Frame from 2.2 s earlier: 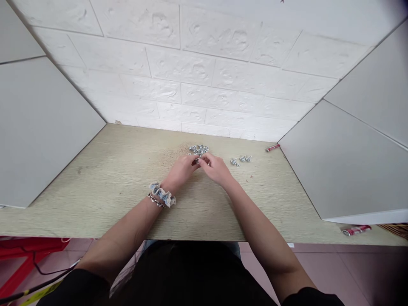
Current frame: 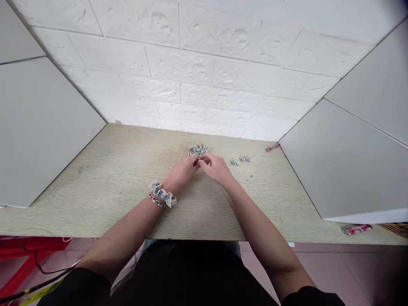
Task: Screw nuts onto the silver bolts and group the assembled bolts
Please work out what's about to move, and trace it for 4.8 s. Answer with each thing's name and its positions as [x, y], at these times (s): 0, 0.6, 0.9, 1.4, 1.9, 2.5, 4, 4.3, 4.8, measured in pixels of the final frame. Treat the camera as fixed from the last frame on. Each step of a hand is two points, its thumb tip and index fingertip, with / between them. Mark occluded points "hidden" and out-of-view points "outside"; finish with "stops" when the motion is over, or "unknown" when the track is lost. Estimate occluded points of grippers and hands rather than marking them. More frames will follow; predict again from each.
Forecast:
left hand: [201, 164]/[203, 162] [201, 164]/[202, 164] [200, 164]/[203, 162] [198, 164]/[203, 162] [198, 164]/[204, 162] [201, 164]/[203, 161] [195, 163]/[195, 165] [195, 157]/[195, 158] [193, 150]/[193, 148]
right hand: [200, 162]/[200, 163] [201, 161]/[200, 165] [200, 162]/[199, 164] [200, 163]/[198, 162] [200, 163]/[198, 163] [201, 162]/[198, 164] [216, 158]/[216, 158] [208, 167]/[206, 167] [208, 166]/[207, 169]

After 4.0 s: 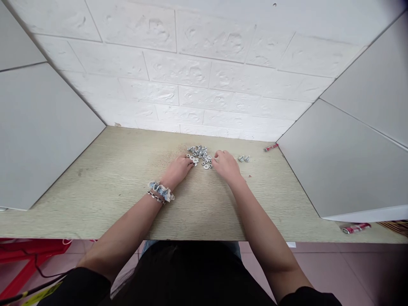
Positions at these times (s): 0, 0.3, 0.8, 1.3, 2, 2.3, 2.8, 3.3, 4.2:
silver bolt: hidden hidden [188, 151] [193, 154] [196, 157] stops
left hand: [193, 164]/[194, 166] [193, 158]/[193, 159] [191, 151]/[191, 149] [195, 155]/[196, 152] [197, 154]/[198, 159] [198, 155]/[198, 160] [199, 154]/[200, 162] [200, 155]/[200, 160] [201, 159]/[200, 162]
right hand: [214, 159]/[214, 159] [206, 168]/[204, 168] [206, 167]/[206, 170] [201, 162]/[202, 169] [202, 157]/[199, 158] [201, 156]/[199, 158] [200, 158]/[199, 160] [209, 151]/[206, 150] [211, 168]/[208, 170]

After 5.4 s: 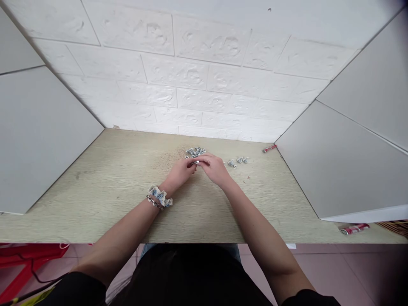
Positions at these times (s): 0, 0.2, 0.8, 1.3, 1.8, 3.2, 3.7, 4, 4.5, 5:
left hand: [195, 166]/[201, 166] [195, 166]/[200, 166] [198, 165]/[198, 172] [197, 164]/[198, 168] [197, 167]/[200, 169] [198, 168]/[202, 164] [197, 168]/[203, 163] [198, 167]/[202, 162] [197, 167]/[200, 167] [196, 170]/[201, 157]
right hand: [201, 162]/[192, 161] [200, 163]/[193, 161] [198, 161]/[196, 162] [199, 162]/[199, 162] [201, 161]/[204, 170] [201, 161]/[204, 169] [200, 164]/[199, 167] [200, 161]/[202, 166] [199, 161]/[202, 172] [200, 165]/[197, 163]

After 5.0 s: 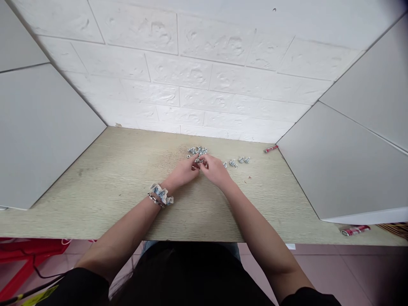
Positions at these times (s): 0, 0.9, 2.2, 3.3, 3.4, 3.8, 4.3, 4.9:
silver bolt: [199, 162] [199, 164] [201, 163] [200, 157] [200, 157] [227, 154] [227, 157] [228, 161]
left hand: [198, 169]/[203, 156] [200, 158]/[200, 164] [203, 163]/[201, 162] [200, 158]/[202, 155] [200, 158]/[203, 155] [192, 158]/[194, 156] [192, 159]/[193, 152] [192, 159]/[196, 156]
right hand: [202, 164]/[199, 163] [193, 169]/[191, 154] [200, 165]/[197, 162] [201, 159]/[199, 158] [203, 157]/[200, 156] [229, 153]/[226, 155] [220, 152]/[220, 152] [196, 164]/[196, 156]

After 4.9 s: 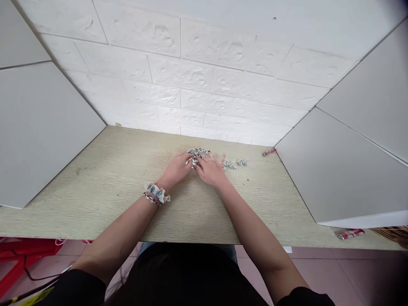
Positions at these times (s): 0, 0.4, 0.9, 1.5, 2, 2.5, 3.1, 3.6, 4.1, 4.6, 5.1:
silver bolt: hidden hidden [189, 160] [189, 160] [191, 160] [197, 160] [198, 159] [196, 158] [243, 157] [237, 165] [235, 164]
left hand: [192, 161]/[195, 158] [193, 162]/[196, 159] [193, 163]/[197, 162] [189, 159]/[190, 162] [191, 160]/[192, 161] [201, 163]/[199, 165] [200, 163]/[200, 165] [199, 162]/[201, 154] [201, 163]/[198, 166] stops
right hand: [195, 165]/[195, 158] [197, 167]/[193, 163] [193, 165]/[188, 159] [195, 167]/[193, 168] [194, 167]/[193, 169] [206, 155]/[204, 156] [200, 159]/[198, 157] [200, 161]/[197, 156] [243, 159]/[241, 159] [235, 171]/[236, 172] [236, 164]/[238, 164]

